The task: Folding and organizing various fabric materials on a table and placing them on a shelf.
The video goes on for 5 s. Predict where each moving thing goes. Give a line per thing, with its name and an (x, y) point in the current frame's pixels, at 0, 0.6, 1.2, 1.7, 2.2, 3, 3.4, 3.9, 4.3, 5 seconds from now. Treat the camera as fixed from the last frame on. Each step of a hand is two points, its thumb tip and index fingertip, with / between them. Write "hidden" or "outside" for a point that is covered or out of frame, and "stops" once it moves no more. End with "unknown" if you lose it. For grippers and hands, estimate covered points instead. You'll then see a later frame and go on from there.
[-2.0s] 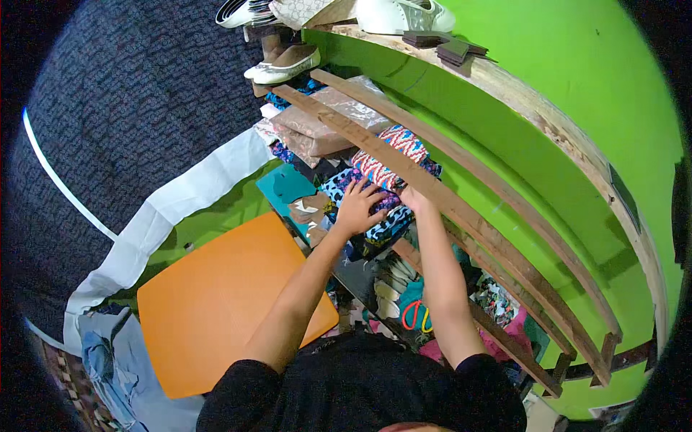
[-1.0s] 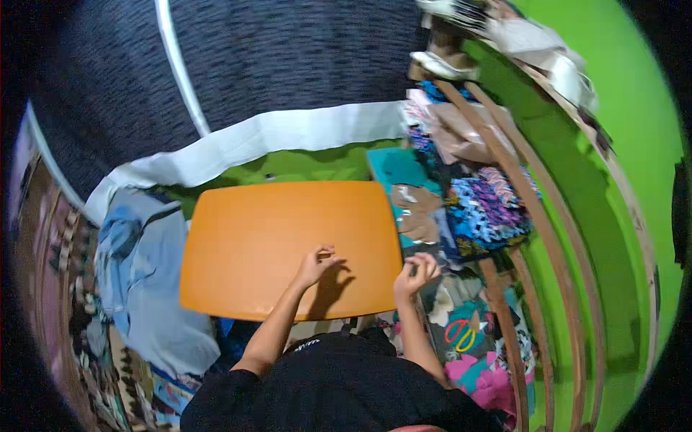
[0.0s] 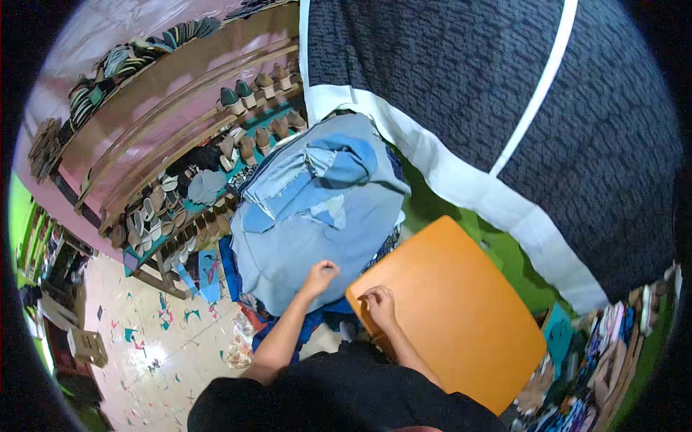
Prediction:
frayed light blue denim piece: (311, 178) (325, 171) (420, 106) (506, 271) (460, 311) (478, 330) (479, 332) (473, 337) (520, 325) (508, 336)
left hand: (338, 268)/(337, 269) (334, 171)/(326, 167) outside (480, 236)/(489, 232) (417, 296)/(423, 312) (439, 396)/(435, 395) (475, 339)/(477, 325) (452, 300)/(444, 288) (514, 220)/(515, 218) (474, 368)/(475, 355)
right hand: (370, 295)/(369, 296) (404, 282)/(401, 281) (413, 276)/(422, 266) (426, 381)/(431, 380) (457, 369)/(458, 367) (510, 396)/(501, 388) (493, 358)/(515, 358) (503, 367)/(512, 369) (528, 407)/(523, 408) (456, 376)/(459, 371)

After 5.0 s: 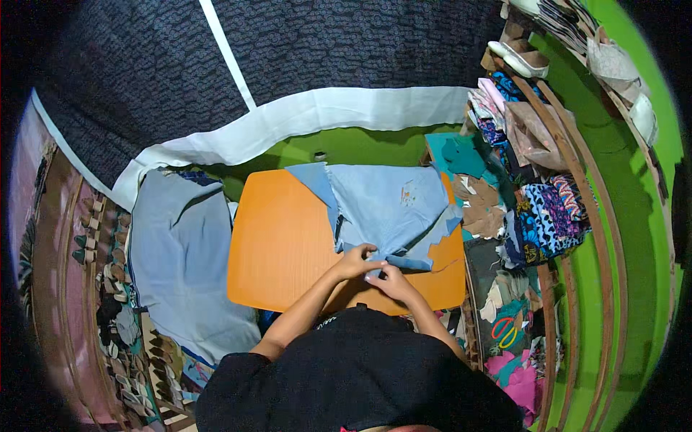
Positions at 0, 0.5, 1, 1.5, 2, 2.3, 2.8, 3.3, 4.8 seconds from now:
frayed light blue denim piece: (384, 207) (381, 211) (346, 234) (331, 263) (328, 269) (332, 268) (333, 269) (333, 249) (333, 242)
left hand: (379, 260)/(374, 247) (358, 266)/(360, 266) (306, 306)/(298, 296) (267, 327)/(267, 324) (252, 332)/(252, 332) (268, 339)/(260, 335) (265, 344)/(271, 340) (253, 296)/(252, 291) (251, 234)/(254, 239)
right hand: (369, 280)/(370, 273) (432, 248)/(431, 231) (432, 267)/(434, 259) (412, 339)/(413, 336) (415, 349)/(418, 343) (409, 342)/(412, 336) (416, 333)/(409, 321) (402, 276)/(404, 277) (423, 237)/(430, 236)

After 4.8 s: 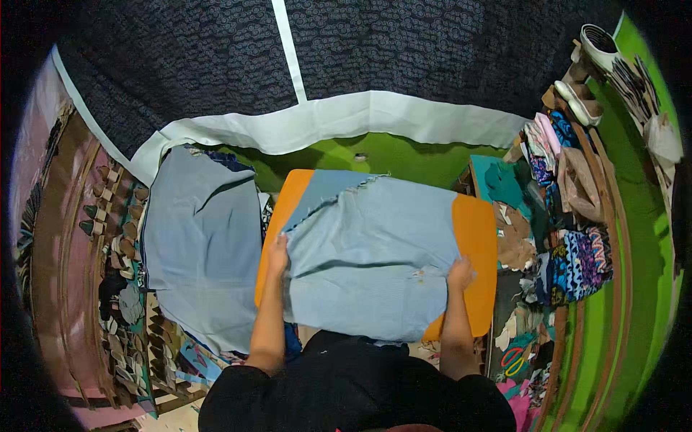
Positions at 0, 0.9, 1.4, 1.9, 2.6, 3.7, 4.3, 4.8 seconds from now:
frayed light blue denim piece: (370, 254) (384, 260) (385, 260) (379, 265) (373, 258) (357, 286) (360, 315) (367, 345)
left hand: (285, 235)/(286, 239) (314, 250)/(312, 241) (281, 257)/(265, 239) (267, 232)/(267, 233) (264, 218)/(262, 216) (342, 291)/(339, 287) (354, 338)/(359, 332) (342, 346)/(350, 339)
right hand: (457, 260)/(463, 259) (452, 304)/(461, 304) (457, 307)/(473, 302) (423, 278)/(437, 264) (469, 212)/(484, 211) (358, 278)/(360, 276) (365, 323)/(368, 317) (381, 378)/(380, 375)

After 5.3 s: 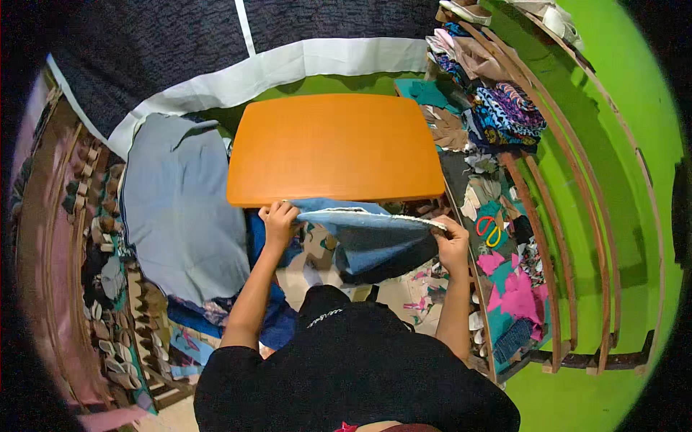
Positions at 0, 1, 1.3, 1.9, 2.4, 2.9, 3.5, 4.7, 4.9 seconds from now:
frayed light blue denim piece: (370, 235) (360, 222) (357, 233) (344, 245) (348, 270) (328, 235) (307, 99) (344, 91) (340, 84)
left hand: (302, 223)/(298, 215) (250, 189)/(240, 173) (235, 185)/(233, 188) (261, 197)/(255, 205) (352, 241)/(317, 220) (330, 226)/(332, 230) (257, 145)/(271, 144) (319, 108)/(320, 101) (291, 91)/(295, 88)
right hand: (431, 230)/(431, 224) (484, 163)/(484, 156) (466, 180)/(470, 165) (433, 188)/(437, 181) (340, 225)/(335, 206) (338, 267)/(325, 253) (371, 191)/(358, 180) (357, 112)/(356, 93) (395, 99)/(388, 83)

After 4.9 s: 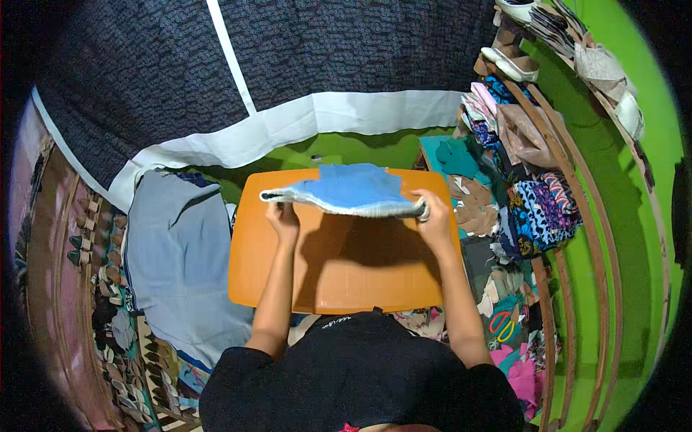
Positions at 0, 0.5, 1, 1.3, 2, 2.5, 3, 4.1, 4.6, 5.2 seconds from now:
frayed light blue denim piece: (351, 192) (365, 227) (358, 226) (360, 190) (350, 133) (352, 228) (361, 275) (368, 399) (370, 233) (364, 238)
left hand: (290, 196)/(296, 190) (329, 300)/(330, 286) (300, 272)/(303, 269) (313, 158)/(316, 155) (262, 101)/(259, 105) (274, 272)/(276, 270) (289, 334)/(288, 331) (263, 422)/(264, 412) (288, 156)/(284, 170) (325, 192)/(315, 181)
right hand: (419, 214)/(413, 196) (427, 274)/(421, 265) (432, 277)/(427, 268) (436, 174)/(439, 169) (456, 132)/(455, 123) (427, 287)/(418, 278) (429, 337)/(424, 332) (477, 417)/(486, 400) (469, 176)/(468, 179) (414, 220)/(429, 214)

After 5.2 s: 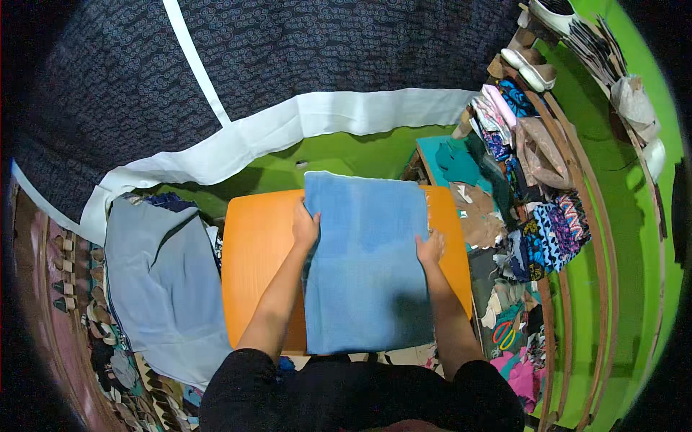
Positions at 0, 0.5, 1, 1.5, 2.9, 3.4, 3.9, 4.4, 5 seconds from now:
frayed light blue denim piece: (367, 262) (370, 268) (370, 278) (369, 291) (486, 202) (335, 243) (334, 256) (335, 261) (354, 307)
left hand: (320, 215)/(308, 202) (316, 307)/(301, 295) (322, 350)/(314, 342) (330, 361)/(317, 357) (454, 237)/(448, 225) (370, 319)/(375, 319) (279, 289)/(257, 277) (277, 301)/(273, 295) (322, 375)/(320, 373)
right hand: (419, 238)/(434, 230) (425, 306)/(441, 301) (424, 325)/(424, 321) (422, 326)/(413, 321) (527, 97)/(512, 94) (299, 292)/(302, 279) (350, 321)/(365, 303) (376, 311)/(381, 305) (419, 345)/(419, 343)

